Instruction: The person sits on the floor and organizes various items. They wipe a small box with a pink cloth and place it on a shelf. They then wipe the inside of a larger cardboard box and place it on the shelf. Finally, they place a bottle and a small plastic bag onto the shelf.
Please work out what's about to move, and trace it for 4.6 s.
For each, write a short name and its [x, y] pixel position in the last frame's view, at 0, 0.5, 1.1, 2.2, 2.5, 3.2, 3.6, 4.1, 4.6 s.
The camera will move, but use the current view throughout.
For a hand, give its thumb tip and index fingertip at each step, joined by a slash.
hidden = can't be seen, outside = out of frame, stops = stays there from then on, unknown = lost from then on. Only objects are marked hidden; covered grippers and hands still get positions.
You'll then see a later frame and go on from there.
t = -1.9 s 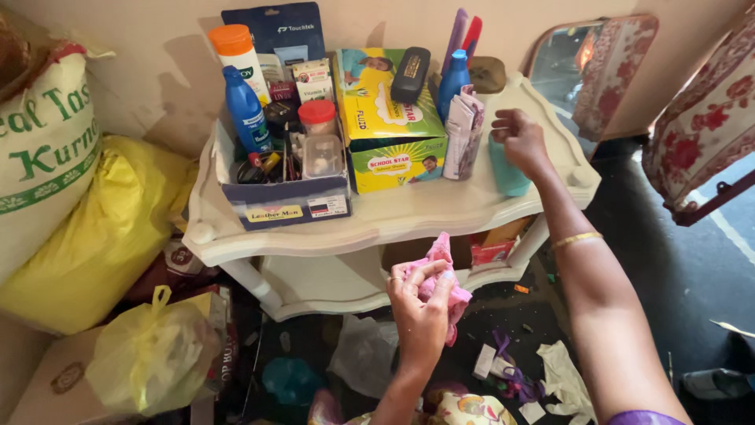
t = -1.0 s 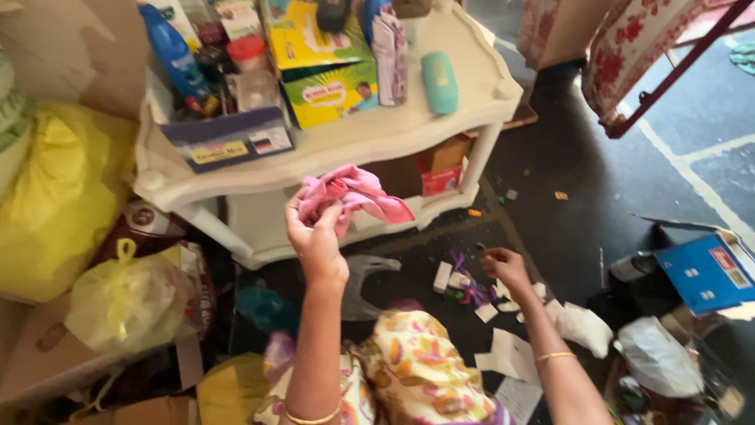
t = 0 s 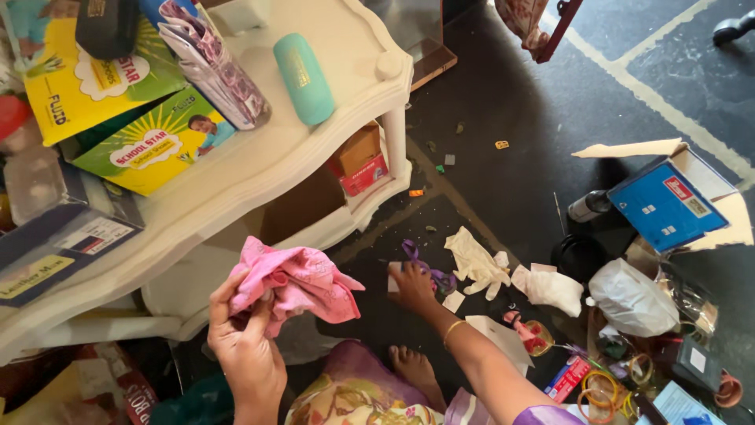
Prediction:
pink cloth: [297, 281] [304, 281] [294, 282] [375, 246] [477, 281] [432, 305] [408, 271] [418, 240] [401, 243]
small blue and white box: [394, 277] [425, 229] [425, 224] [460, 292] [466, 317] [465, 285] [451, 292] [444, 237] [472, 241]
purple ribbon: [420, 259] [451, 259] [455, 263] stops
left hand: [264, 290]/[242, 271] [277, 291]/[256, 272] [290, 300]/[278, 279] [348, 221]/[350, 205] [453, 280]/[453, 255] [401, 251]/[418, 236] [379, 252]/[414, 236] [432, 256]/[434, 234] [389, 238]/[374, 212]
right hand: [392, 297]/[389, 266] [463, 246]/[476, 233] [420, 237]/[424, 218] [484, 316]/[479, 252] [440, 310]/[449, 265] [450, 309]/[500, 243] [434, 296]/[454, 263] [471, 246]/[444, 239] [511, 236]/[466, 215]

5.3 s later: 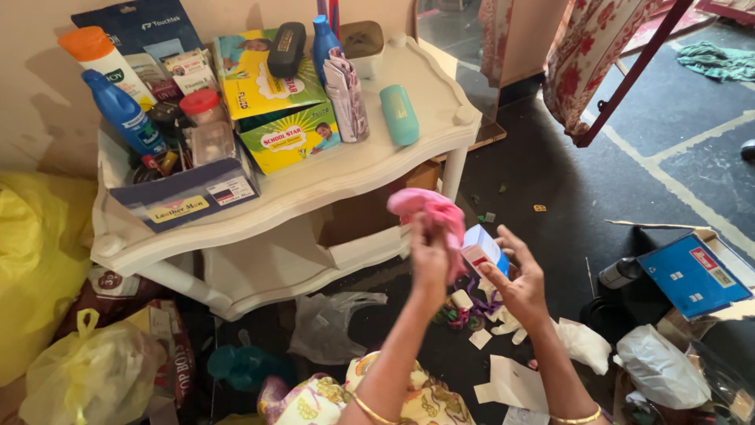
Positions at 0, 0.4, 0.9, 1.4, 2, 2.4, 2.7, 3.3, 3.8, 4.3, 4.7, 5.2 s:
pink cloth: [434, 222] [458, 245] [445, 246] [448, 262] [408, 246] [406, 238] [399, 240] [383, 239] [370, 248] [382, 239] [406, 235] [460, 236]
small blue and white box: [485, 253] [478, 285] [473, 228] [472, 218] [373, 141] [375, 137] [335, 150] [328, 138] stops
left hand: [432, 222]/[438, 213] [451, 245]/[454, 220] [437, 225]/[438, 208] [445, 234]/[442, 229] [394, 225]/[383, 217] [396, 224]/[378, 216] [385, 225]/[369, 220] [371, 225]/[357, 223] [356, 232]/[338, 231] [371, 226]/[347, 217] [393, 217]/[384, 212] [446, 216]/[442, 210]
right hand: [479, 268]/[497, 231] [477, 307]/[483, 251] [454, 252]/[484, 210] [456, 242]/[470, 209] [377, 162]/[370, 131] [373, 148]/[380, 126] [339, 158]/[333, 128] [345, 150]/[340, 142] [436, 223]/[440, 218] [460, 344]/[441, 327] [514, 298]/[502, 281] [676, 288]/[736, 266]

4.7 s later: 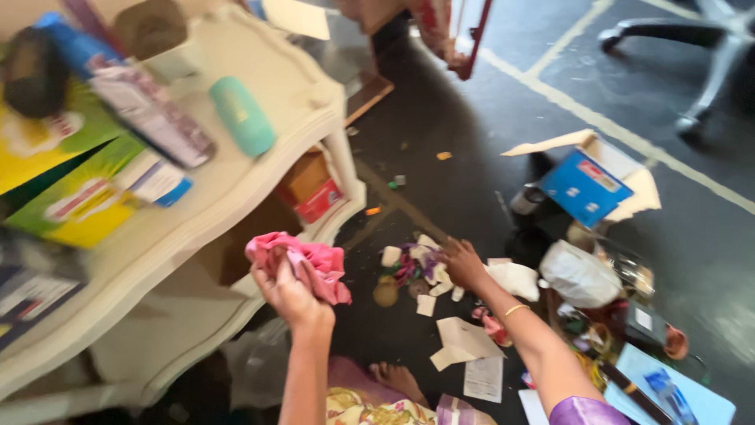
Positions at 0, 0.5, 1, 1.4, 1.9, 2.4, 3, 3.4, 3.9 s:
pink cloth: [304, 263] [362, 251] [370, 249] [370, 249] [346, 250] [369, 261] [419, 307] [447, 281] [407, 269]
blue cardboard shoebox: [587, 183] [601, 182] [603, 154] [469, 159] [452, 209] [450, 211] [468, 193] [482, 174] [497, 167]
pale pink paper square: hidden hidden [606, 178] [483, 174] [464, 220] [458, 222] [466, 218] hidden hidden
light green card: hidden hidden [617, 151] [480, 146] [462, 196] [458, 197] [464, 188] hidden hidden
left hand: [281, 248]/[268, 246] [338, 234]/[331, 228] [345, 230]/[339, 225] [347, 231]/[339, 227] [322, 232]/[315, 230] [356, 252]/[360, 239] [439, 252]/[419, 261] [428, 234]/[421, 241] [383, 224]/[388, 233]
right hand: [448, 264]/[433, 250] [586, 206]/[631, 171] [591, 218]/[585, 207] [487, 240]/[480, 223] [465, 269]/[460, 260] [417, 243]/[423, 246] [456, 262]/[464, 256] [501, 244]/[498, 237] [520, 219]/[517, 208]

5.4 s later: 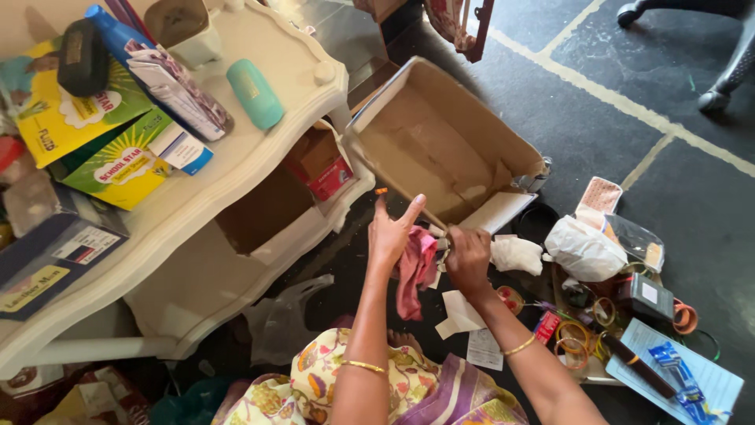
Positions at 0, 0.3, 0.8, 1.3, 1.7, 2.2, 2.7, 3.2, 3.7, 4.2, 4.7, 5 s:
pink cloth: [415, 267] [410, 260] [429, 255] [476, 194] [439, 153] [427, 200] [452, 177] [439, 225] [544, 216] [559, 245] [518, 240] [527, 237]
blue cardboard shoebox: [442, 148] [407, 157] [403, 166] [416, 169] [458, 186] [408, 164] [405, 156] [384, 153] [395, 158] [407, 165] [397, 158] [399, 149]
left hand: [419, 200]/[387, 199] [392, 209]/[391, 208] [403, 217]/[394, 214] [405, 223]/[378, 208] [419, 238]/[391, 202] [394, 221]/[388, 209] [389, 218]/[368, 198] [378, 215]/[352, 195] [393, 214]/[390, 203] [397, 221]/[392, 209] [391, 214]/[381, 204] [391, 208]/[382, 194]
right hand: [454, 236]/[449, 227] [442, 245]/[437, 234] [419, 255]/[425, 228] [505, 190]/[511, 179] [399, 150]/[405, 126] [421, 221]/[415, 215] [448, 189]/[445, 174] [450, 236]/[438, 223] [561, 186]/[568, 198] [516, 220]/[509, 151] [515, 185]/[513, 168] [517, 193]/[513, 180]

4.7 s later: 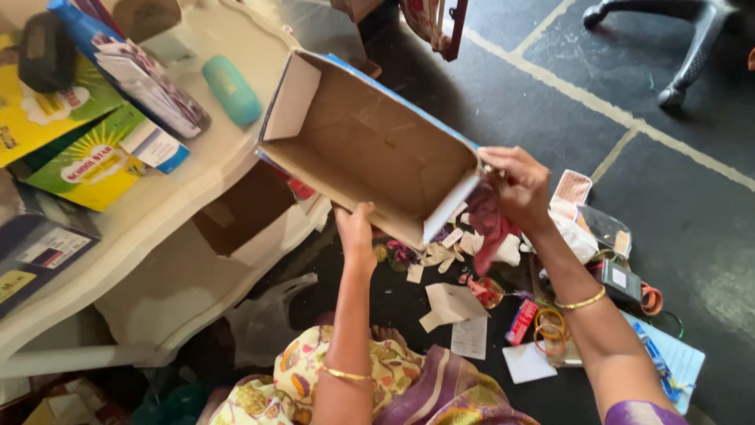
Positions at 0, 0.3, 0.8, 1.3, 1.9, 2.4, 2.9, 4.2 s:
pink cloth: [490, 224] [498, 221] [487, 215] [504, 181] [468, 238] [494, 259] [461, 302] [403, 336]
blue cardboard shoebox: [372, 148] [373, 139] [373, 131] [347, 153] [364, 139] [382, 146] [399, 155] [155, 314]
left hand: [368, 205]/[358, 195] [368, 199]/[359, 185] [375, 180]/[328, 175] [429, 198]/[355, 163] [442, 205]/[413, 176] [449, 221]/[432, 195] [463, 257]/[467, 231] [235, 311]/[223, 286]
right hand: [486, 172]/[483, 155] [487, 179]/[483, 166] [491, 161]/[489, 158] [448, 186]/[447, 182] [460, 178]/[461, 174] [521, 183]/[515, 179] [490, 211]/[463, 213] [367, 269]/[357, 268]

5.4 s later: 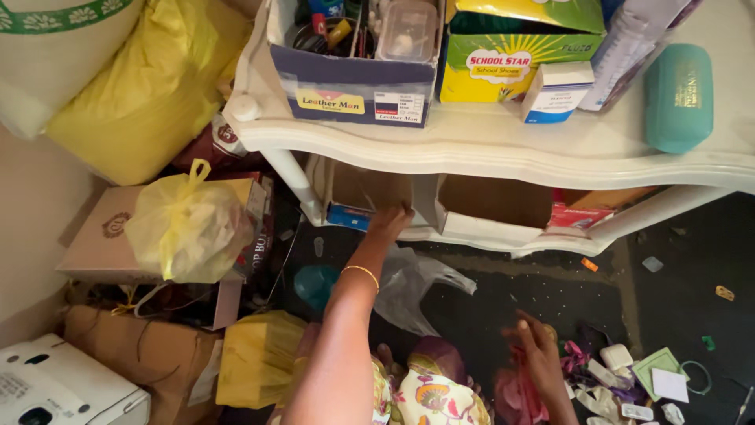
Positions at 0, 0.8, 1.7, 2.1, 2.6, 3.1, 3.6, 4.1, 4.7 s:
pink cloth: [517, 392] [517, 396] [511, 389] [513, 394] [511, 394] [517, 394] [508, 388] [513, 396] [542, 390]
blue cardboard shoebox: [369, 197] [391, 199] [383, 200] [398, 194] [392, 203] [363, 192] [386, 197] [390, 185] [452, 258]
left hand: [410, 208]/[406, 207] [431, 222]/[431, 217] [378, 213]/[381, 210] [383, 201]/[380, 192] [385, 205]/[385, 204] [359, 189]/[355, 178] [396, 205]/[401, 200] [395, 189]/[406, 176] [454, 279]/[466, 269]
right hand: [523, 323]/[518, 314] [524, 328]/[517, 319] [516, 327]/[511, 316] [527, 328]/[521, 319] [523, 328]/[515, 320] [531, 335]/[522, 327] [519, 328]/[511, 321] [524, 333]/[519, 324] [507, 334]/[578, 267]

